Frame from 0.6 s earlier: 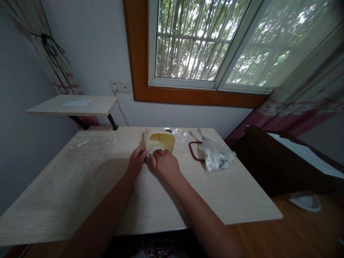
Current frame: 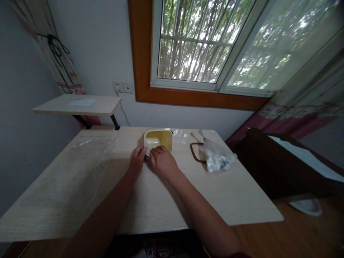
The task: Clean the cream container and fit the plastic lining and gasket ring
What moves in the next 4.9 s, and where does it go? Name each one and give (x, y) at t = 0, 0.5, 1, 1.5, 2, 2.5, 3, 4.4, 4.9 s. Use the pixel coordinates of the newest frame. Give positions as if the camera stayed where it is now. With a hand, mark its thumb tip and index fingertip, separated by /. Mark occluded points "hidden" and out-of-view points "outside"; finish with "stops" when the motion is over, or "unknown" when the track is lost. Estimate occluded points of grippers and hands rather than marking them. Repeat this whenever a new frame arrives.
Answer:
small white wipe: (148, 151) (148, 150) (149, 147) (150, 145) (149, 147) (150, 151) (159, 151) (151, 153) (153, 152)
right hand: (150, 155)/(150, 155) (149, 152)/(152, 153) (151, 149)/(155, 149) (149, 150)/(151, 151) (150, 150)/(150, 151) (155, 158)/(151, 158) (164, 160)/(160, 156) (157, 163)/(152, 152) (160, 163)/(155, 155)

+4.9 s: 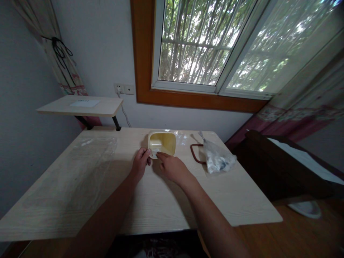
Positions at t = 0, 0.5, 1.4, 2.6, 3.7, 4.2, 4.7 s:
small white wipe: (155, 153) (163, 152) (152, 153) (165, 151) (152, 153) (159, 153) (165, 152)
right hand: (162, 164)/(156, 155) (169, 162)/(165, 155) (156, 166)/(152, 153) (168, 164)/(166, 155) (157, 167)/(152, 154) (165, 167)/(160, 156) (168, 161)/(167, 157)

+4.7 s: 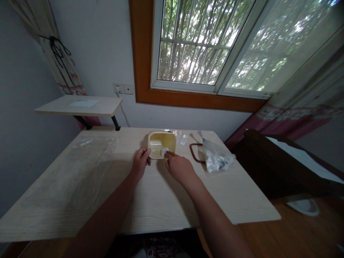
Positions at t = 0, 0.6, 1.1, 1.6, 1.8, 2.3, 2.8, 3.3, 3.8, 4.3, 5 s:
small white wipe: (164, 152) (163, 150) (159, 149) (155, 149) (153, 149) (151, 146) (152, 149) (152, 154) (164, 152) (159, 152) (154, 154)
right hand: (168, 161)/(166, 157) (165, 157)/(165, 157) (159, 154)/(161, 154) (156, 151)/(158, 150) (155, 151)/(157, 150) (152, 150)/(153, 150) (153, 153)/(152, 152) (161, 163)/(155, 159) (172, 162)/(166, 157) (166, 165)/(160, 155) (161, 169)/(154, 156)

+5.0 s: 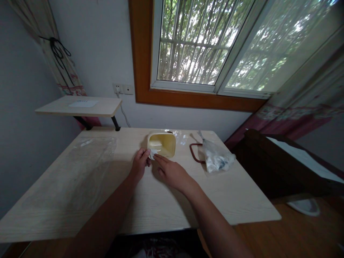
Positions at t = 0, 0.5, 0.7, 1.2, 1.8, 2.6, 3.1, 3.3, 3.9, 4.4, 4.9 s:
small white wipe: (153, 154) (165, 154) (163, 154) (153, 154) (161, 154) (163, 152) (158, 152) (158, 152) (161, 152) (163, 151) (162, 149)
left hand: (149, 151)/(148, 156) (149, 150)/(148, 157) (149, 150)/(147, 156) (150, 151)/(148, 157) (149, 151)/(148, 157) (150, 151)/(148, 157) (149, 150)/(147, 156) (148, 150)/(147, 155) (147, 149)/(145, 150) (145, 148)/(141, 147) (147, 149)/(145, 153)
right hand: (160, 170)/(153, 157) (170, 168)/(166, 156) (168, 168)/(164, 156) (158, 170)/(153, 156) (166, 167)/(162, 156) (166, 166)/(163, 154) (162, 165)/(158, 154) (162, 162)/(158, 154) (166, 158)/(161, 154) (168, 156)/(163, 153) (167, 160)/(162, 155)

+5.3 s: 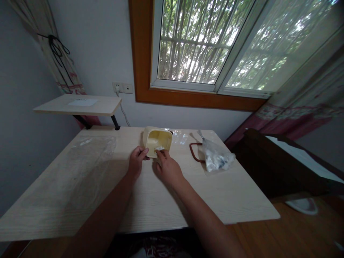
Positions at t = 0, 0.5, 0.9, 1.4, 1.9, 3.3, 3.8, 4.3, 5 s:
left hand: (148, 149)/(145, 154) (151, 151)/(147, 156) (151, 152)/(147, 156) (151, 151)/(147, 155) (152, 151)/(148, 156) (152, 151)/(149, 156) (154, 152)/(150, 156) (154, 152)/(150, 156) (150, 149)/(146, 153)
right hand: (158, 163)/(157, 151) (156, 164)/(153, 152) (156, 166)/(151, 153) (162, 163)/(160, 152) (159, 163)/(152, 153) (167, 163)/(160, 151) (166, 163)/(160, 151) (164, 164)/(158, 153) (167, 159)/(159, 149)

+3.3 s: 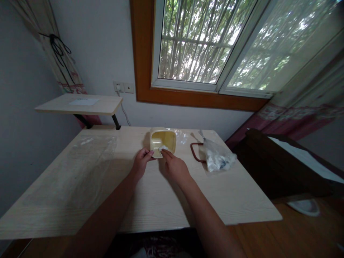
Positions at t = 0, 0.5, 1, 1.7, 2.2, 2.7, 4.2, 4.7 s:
small white wipe: (163, 149) (163, 149) (160, 150) (162, 147) (156, 150) (161, 147) stops

